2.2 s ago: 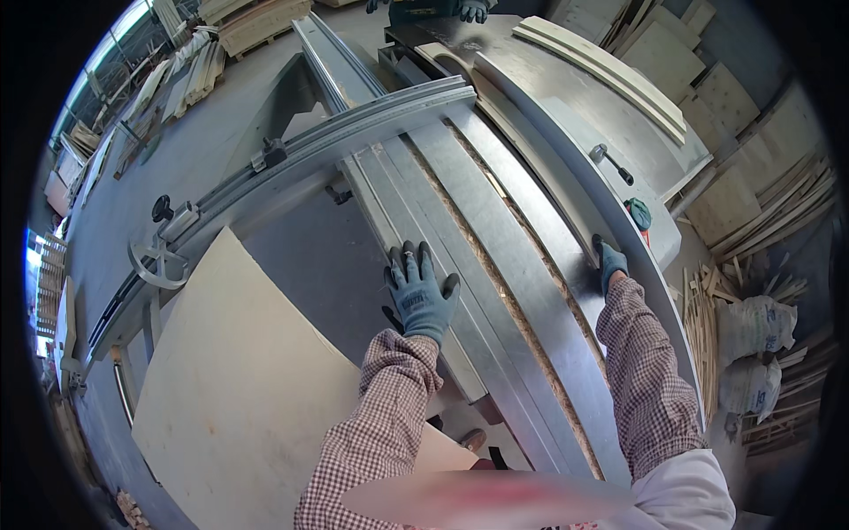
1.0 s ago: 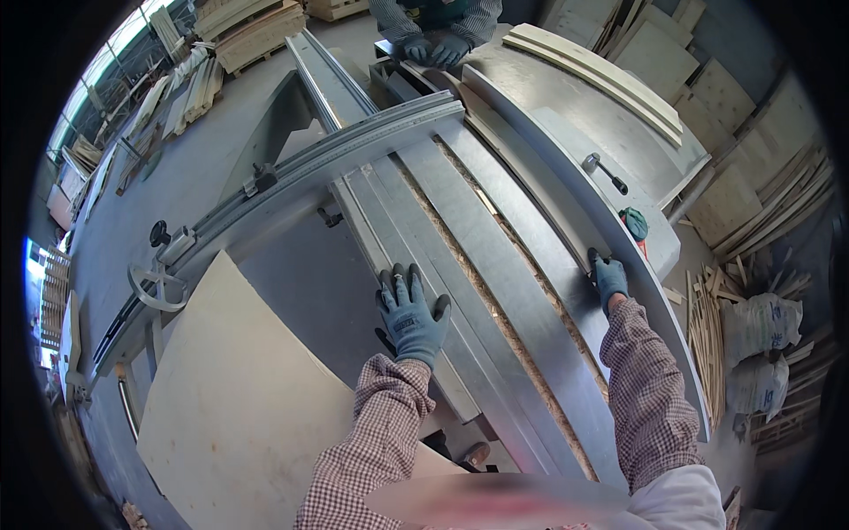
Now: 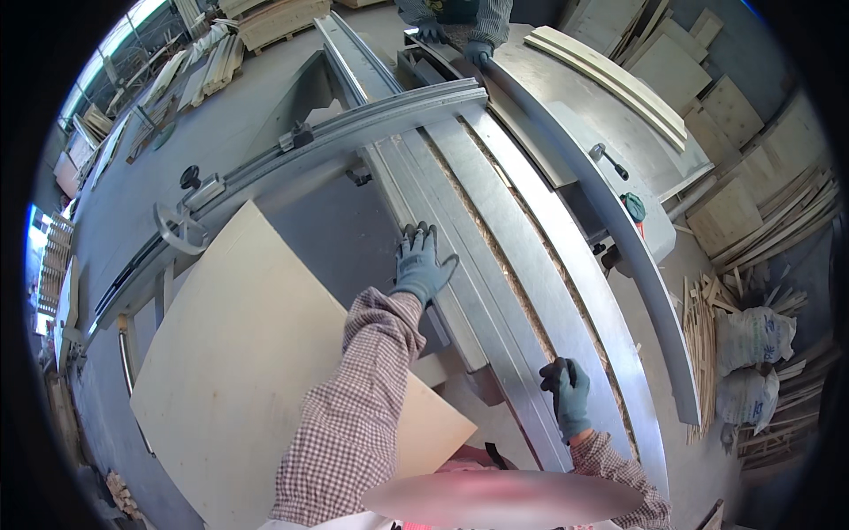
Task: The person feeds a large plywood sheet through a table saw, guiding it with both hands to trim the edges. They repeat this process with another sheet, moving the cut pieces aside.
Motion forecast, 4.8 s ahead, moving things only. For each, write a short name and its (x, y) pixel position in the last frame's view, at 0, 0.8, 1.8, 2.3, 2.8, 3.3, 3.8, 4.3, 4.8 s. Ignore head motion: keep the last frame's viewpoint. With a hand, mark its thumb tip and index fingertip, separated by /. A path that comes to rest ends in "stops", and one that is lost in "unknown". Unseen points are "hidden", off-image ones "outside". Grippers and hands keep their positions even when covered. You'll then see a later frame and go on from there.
large plywood sheet: (259, 371) (272, 406) (277, 440) (293, 415) (323, 456) (355, 453) (389, 466) (429, 369) (491, 431)
left hand: (453, 257)/(429, 228) outside/(348, 522) outside outside outside outside outside outside/(331, 528) outside
right hand: (560, 362)/(549, 368) (457, 413)/(474, 399) (489, 444)/(483, 437) (445, 522)/(440, 507) (509, 442)/(507, 431) outside outside outside outside

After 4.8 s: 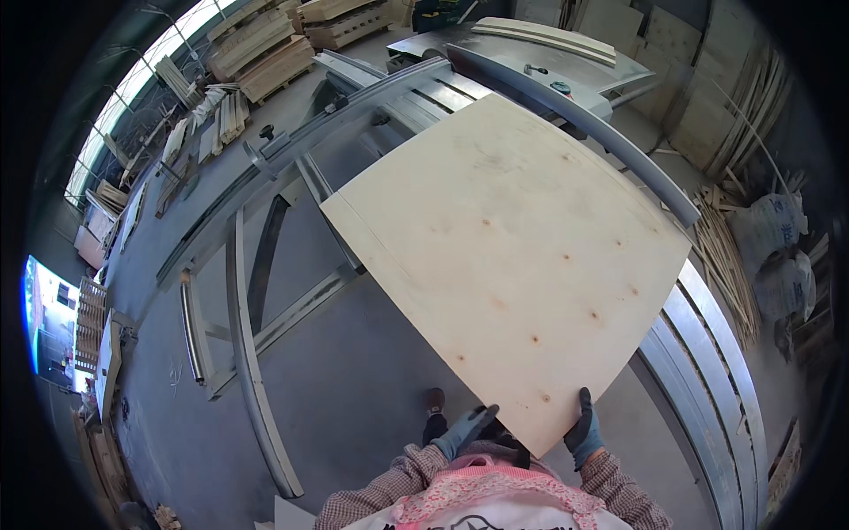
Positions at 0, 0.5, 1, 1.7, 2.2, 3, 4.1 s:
large plywood sheet: (517, 258) (516, 228) (515, 207) (493, 180) (473, 167) stops
metal sliding saw table with crosscut fence: (395, 106) (395, 106) (395, 106) (395, 106) (395, 106) (395, 106) (381, 91)
left hand: (495, 409)/(497, 409) (437, 299)/(463, 299) (431, 257)/(452, 259) (473, 312)/(492, 316) (452, 281)/(468, 286) (448, 287)/(457, 290) (460, 295)/(460, 305)
right hand: (586, 391)/(572, 385) (595, 391)/(591, 391) (579, 362)/(577, 361) (530, 315)/(538, 319) (518, 300)/(524, 313) (558, 263)/(539, 226) (563, 257)/(543, 218)

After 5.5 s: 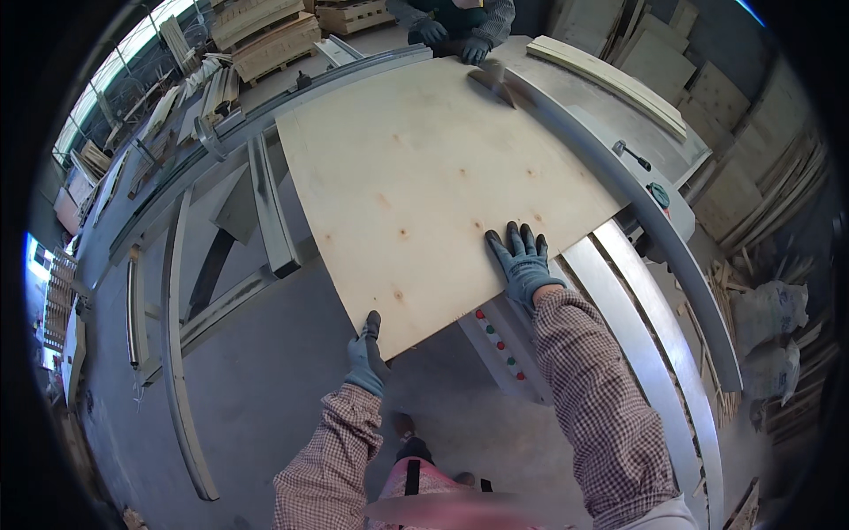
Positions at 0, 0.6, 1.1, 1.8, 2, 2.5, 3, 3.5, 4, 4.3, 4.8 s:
large plywood sheet: (438, 185) (432, 183) (437, 182) (430, 184) (421, 203) (431, 230) (426, 261) (426, 245) (424, 235) (426, 220) (431, 180)
left hand: (373, 313)/(374, 319) (378, 316)/(383, 320) (376, 314)/(385, 318) (375, 322)/(383, 321) (384, 349)/(394, 350) (410, 394)/(411, 389) (422, 426)/(428, 415) (315, 329)/(348, 324) (317, 308)/(349, 307) (332, 291)/(319, 287) (355, 241)/(333, 210)
right hand: (515, 280)/(491, 234) (521, 287)/(494, 237) (519, 278)/(492, 235) (512, 279)/(490, 235) (517, 305)/(496, 254) (528, 351)/(512, 295) (539, 371)/(522, 317) (539, 376)/(521, 332) (529, 400)/(516, 346) (502, 393)/(496, 348) (504, 326)/(506, 289)

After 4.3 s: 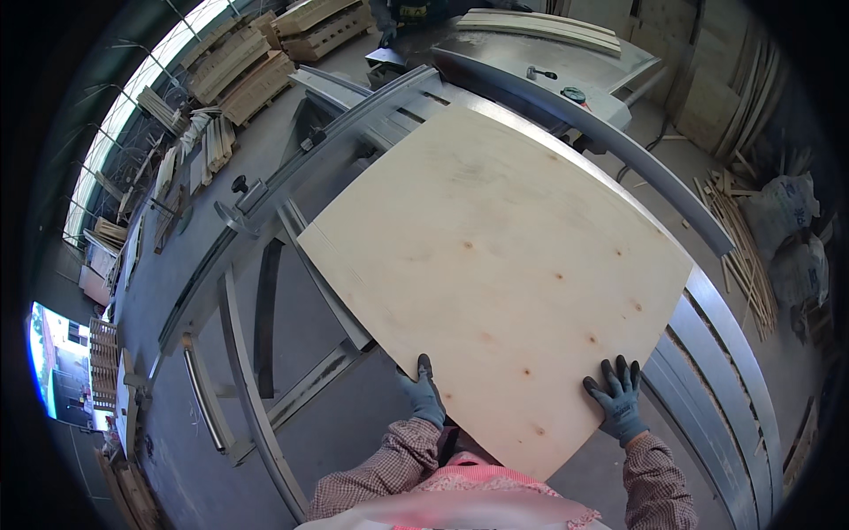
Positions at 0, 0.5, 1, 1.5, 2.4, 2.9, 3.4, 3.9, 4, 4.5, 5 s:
large plywood sheet: (501, 272) (498, 230) (496, 199) (488, 194) (494, 205) (501, 214) (500, 209) (505, 214) (508, 214) (515, 221) (499, 231)
left hand: (423, 359)/(406, 353) (435, 305)/(405, 280) (432, 275)/(412, 246) (423, 270)/(410, 244) (416, 256)/(392, 236) (496, 337)/(503, 330) (509, 343)/(505, 339) (507, 344)/(504, 336) (507, 344)/(504, 335) (508, 343)/(503, 335) (525, 357)/(517, 358)
right hand: (593, 417)/(586, 383) (591, 361)/(588, 327) (591, 299)/(587, 282) (581, 291)/(578, 274) (575, 283)/(574, 265) (573, 276)/(574, 261) (575, 274)/(576, 260) (571, 274)/(573, 258) (572, 274)/(574, 258) (572, 273)/(574, 256) (582, 283)/(582, 266)

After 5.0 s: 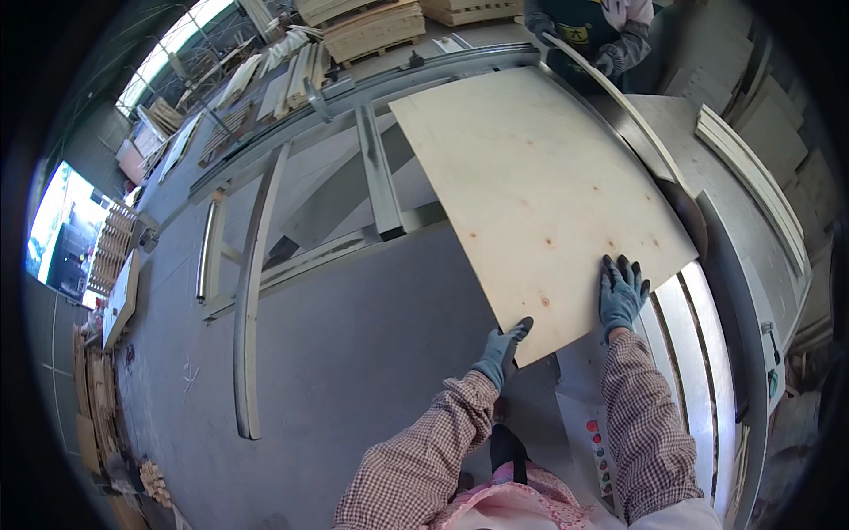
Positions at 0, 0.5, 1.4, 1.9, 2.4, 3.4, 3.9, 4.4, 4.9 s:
large plywood sheet: (547, 192) (528, 198) (513, 207) (511, 196) (517, 189) (528, 148) (526, 138) (533, 143) (536, 152)
left hand: (528, 319)/(518, 322) (535, 335)/(535, 334) (469, 285)/(444, 265) (430, 211)/(410, 178) (442, 201)/(427, 167) (467, 136)/(461, 120) (461, 130)/(458, 115) (465, 124)/(450, 111) (521, 236)/(518, 243)
right hand: (605, 274)/(610, 259) (603, 283)/(605, 264) (621, 303)/(621, 287) (617, 333)/(629, 321) (620, 329)/(630, 315) (622, 253)/(630, 237) (613, 233)/(618, 219) (603, 226)/(609, 215) (597, 212)/(605, 206)

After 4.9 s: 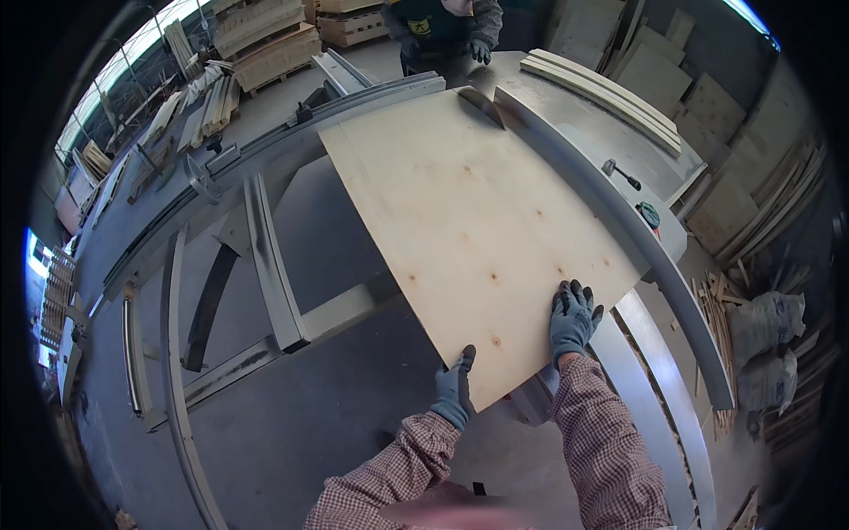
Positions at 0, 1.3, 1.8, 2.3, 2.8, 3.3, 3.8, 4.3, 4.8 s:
large plywood sheet: (480, 228) (493, 233) (505, 304) (520, 393) (522, 401) (517, 404) (506, 383) (520, 307) (517, 228)
metal sliding saw table with crosscut fence: (371, 106) (373, 95) (369, 109) (378, 128) stops
left hand: (470, 348)/(465, 348) (471, 341)/(460, 332) (481, 420)/(471, 407) (512, 499)/(496, 487) (518, 522)/(508, 517) (430, 461)/(388, 440) (425, 439)/(385, 405) (451, 349)/(430, 307) (451, 250)/(432, 218)
right hand: (558, 297)/(566, 285) (554, 287)/(562, 274) (564, 359)/(575, 337) (591, 449)/(602, 424) (597, 472)/(608, 448) (599, 484)/(610, 462) (615, 493)/(638, 476) (604, 448)/(625, 431) unknown

